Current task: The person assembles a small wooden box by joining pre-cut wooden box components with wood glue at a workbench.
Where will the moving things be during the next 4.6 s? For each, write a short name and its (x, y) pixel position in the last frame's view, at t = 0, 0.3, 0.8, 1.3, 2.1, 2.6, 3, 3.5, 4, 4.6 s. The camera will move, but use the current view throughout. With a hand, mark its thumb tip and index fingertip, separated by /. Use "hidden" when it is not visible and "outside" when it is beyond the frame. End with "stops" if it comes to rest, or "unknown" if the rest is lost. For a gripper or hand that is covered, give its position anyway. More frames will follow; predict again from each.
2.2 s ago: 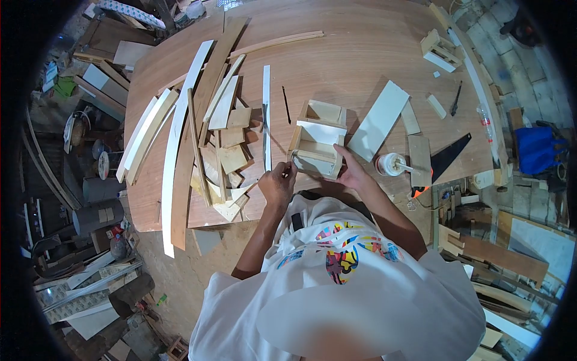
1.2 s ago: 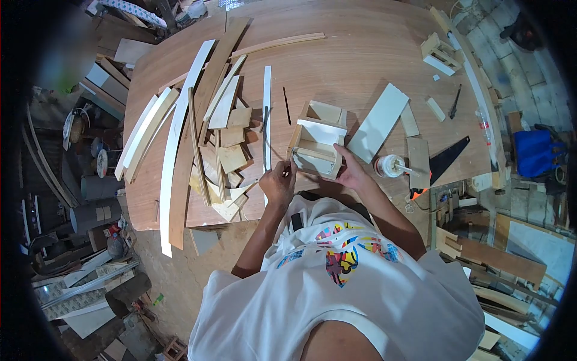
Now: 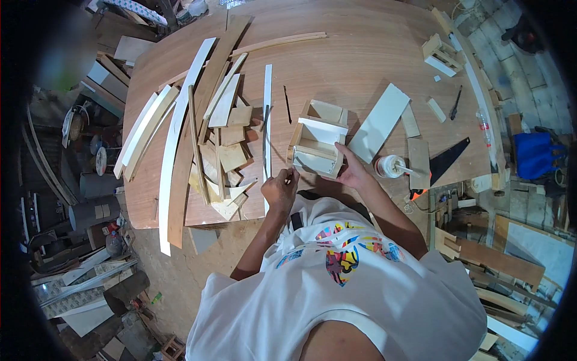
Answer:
long thin dark flexible strip: (266, 147) (267, 143) (267, 144) (265, 149) (265, 145) (260, 135) (260, 136) (262, 136) (264, 138) (269, 143)
left hand: (295, 170)/(291, 175) (294, 163)/(289, 166) (295, 164)/(292, 168) (297, 171)/(292, 171) (290, 163)/(288, 162) (282, 148)/(284, 143) (282, 151)/(283, 145) (281, 153)/(281, 149) (283, 154)/(281, 152) (286, 162)/(283, 158)

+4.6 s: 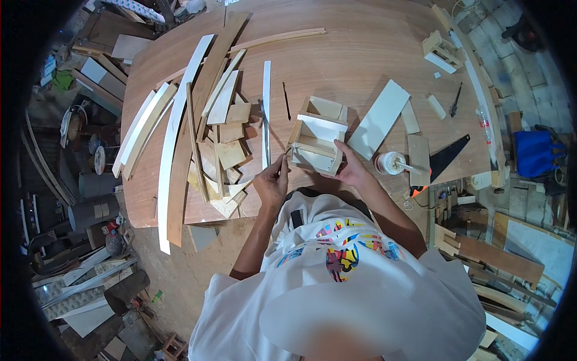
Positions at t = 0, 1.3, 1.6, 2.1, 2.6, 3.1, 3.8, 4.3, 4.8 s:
left hand: (285, 159)/(282, 155) (295, 170)/(293, 165) (293, 169)/(291, 162) (293, 171)/(290, 165) (292, 176)/(287, 170) (291, 165)/(287, 160) (293, 166)/(290, 161) (292, 173)/(290, 168) (282, 166)/(284, 167)

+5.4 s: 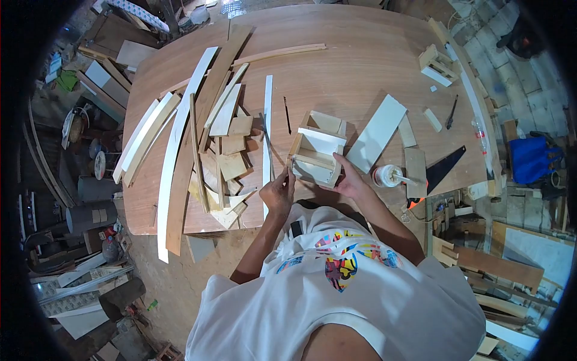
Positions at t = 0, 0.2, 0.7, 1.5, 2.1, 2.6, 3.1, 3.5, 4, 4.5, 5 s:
long thin dark flexible strip: (270, 152) (269, 151) (271, 152) (271, 153) (271, 152) (271, 153) (273, 146) (274, 140) (285, 132) stops
left hand: (290, 173)/(286, 168) (292, 172)/(288, 166) (294, 172)/(292, 168) (295, 177)/(292, 172) (295, 179)/(292, 171) (294, 181)/(292, 176) (264, 175)/(266, 177) (260, 167)/(255, 166) (283, 205)/(281, 206) (315, 183)/(289, 171) (315, 185)/(288, 172)
right hand: (337, 154)/(327, 160) (337, 154)/(327, 160) (337, 154)/(327, 161) (337, 155)/(328, 160) (337, 156)/(328, 161) (337, 156)/(328, 163) (338, 158)/(330, 163) (339, 166)/(336, 164) (335, 169)/(338, 164) (329, 182)/(342, 162) (329, 183)/(339, 162)

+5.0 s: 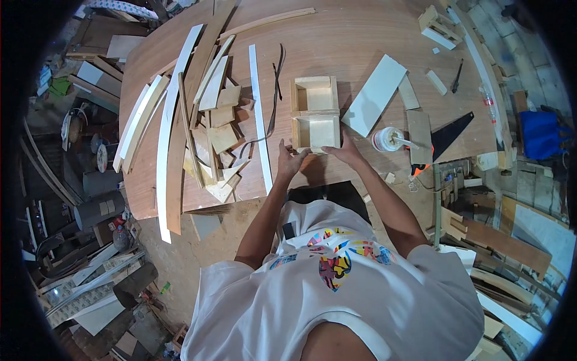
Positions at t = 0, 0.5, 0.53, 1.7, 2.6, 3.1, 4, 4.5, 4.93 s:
left hand: (309, 151)/(280, 140) (299, 145)/(283, 143) (295, 144)/(284, 143) (305, 148)/(294, 143) (282, 134)/(285, 131) (283, 135)/(283, 139) (281, 132)/(298, 140) (287, 123)/(298, 134) (292, 123)/(297, 130)
right hand: (323, 148)/(334, 125) (340, 147)/(346, 135) (342, 147)/(346, 135) (337, 150)/(332, 150) (355, 152)/(352, 145) (345, 144)/(343, 143) (347, 128)/(336, 132) (346, 120)/(336, 126) (343, 121)/(335, 126)

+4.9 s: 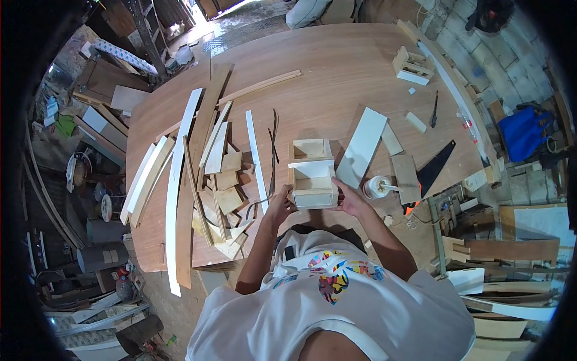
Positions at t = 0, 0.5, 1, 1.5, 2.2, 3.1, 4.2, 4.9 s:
two-compartment wooden box: (313, 172) (313, 175) (313, 177) (313, 178) (328, 146) stops
left hand: (291, 185)/(296, 190) (290, 190)/(303, 197) (284, 194)/(300, 201) (281, 197)/(300, 201) (275, 205)/(294, 208) (319, 177)/(337, 178) (276, 173)/(290, 173) (279, 142)/(290, 148)
right hand: (334, 178)/(328, 183) (336, 181)/(329, 184) (334, 189)/(328, 190) (343, 193)/(334, 198) (343, 195)/(335, 200) (367, 223)/(360, 223) (387, 186)/(374, 185) (370, 145)/(365, 153)

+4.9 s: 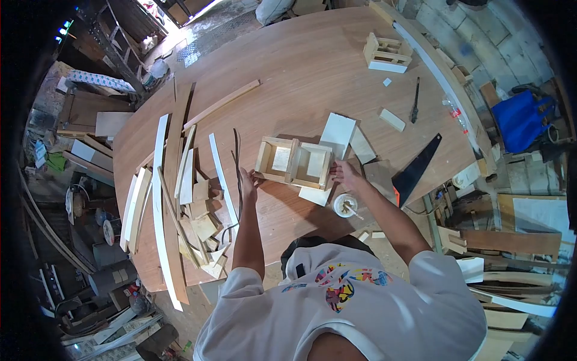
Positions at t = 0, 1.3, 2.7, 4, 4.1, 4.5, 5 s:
two-compartment wooden box: (293, 162) (293, 171) (290, 165) (275, 171) (270, 177) (264, 200) (271, 209)
left hand: (240, 167)/(255, 168) (242, 202)/(258, 191) (240, 187)/(249, 186) (231, 196)/(241, 186) (221, 204)/(228, 191) (207, 227)/(220, 214) (211, 228)/(225, 217)
right hand: (335, 158)/(331, 166) (330, 157)/(325, 163) (322, 154)/(323, 158) (321, 171)/(313, 155) (320, 177)/(311, 157) (312, 196)/(304, 184) (321, 219)/(316, 203)

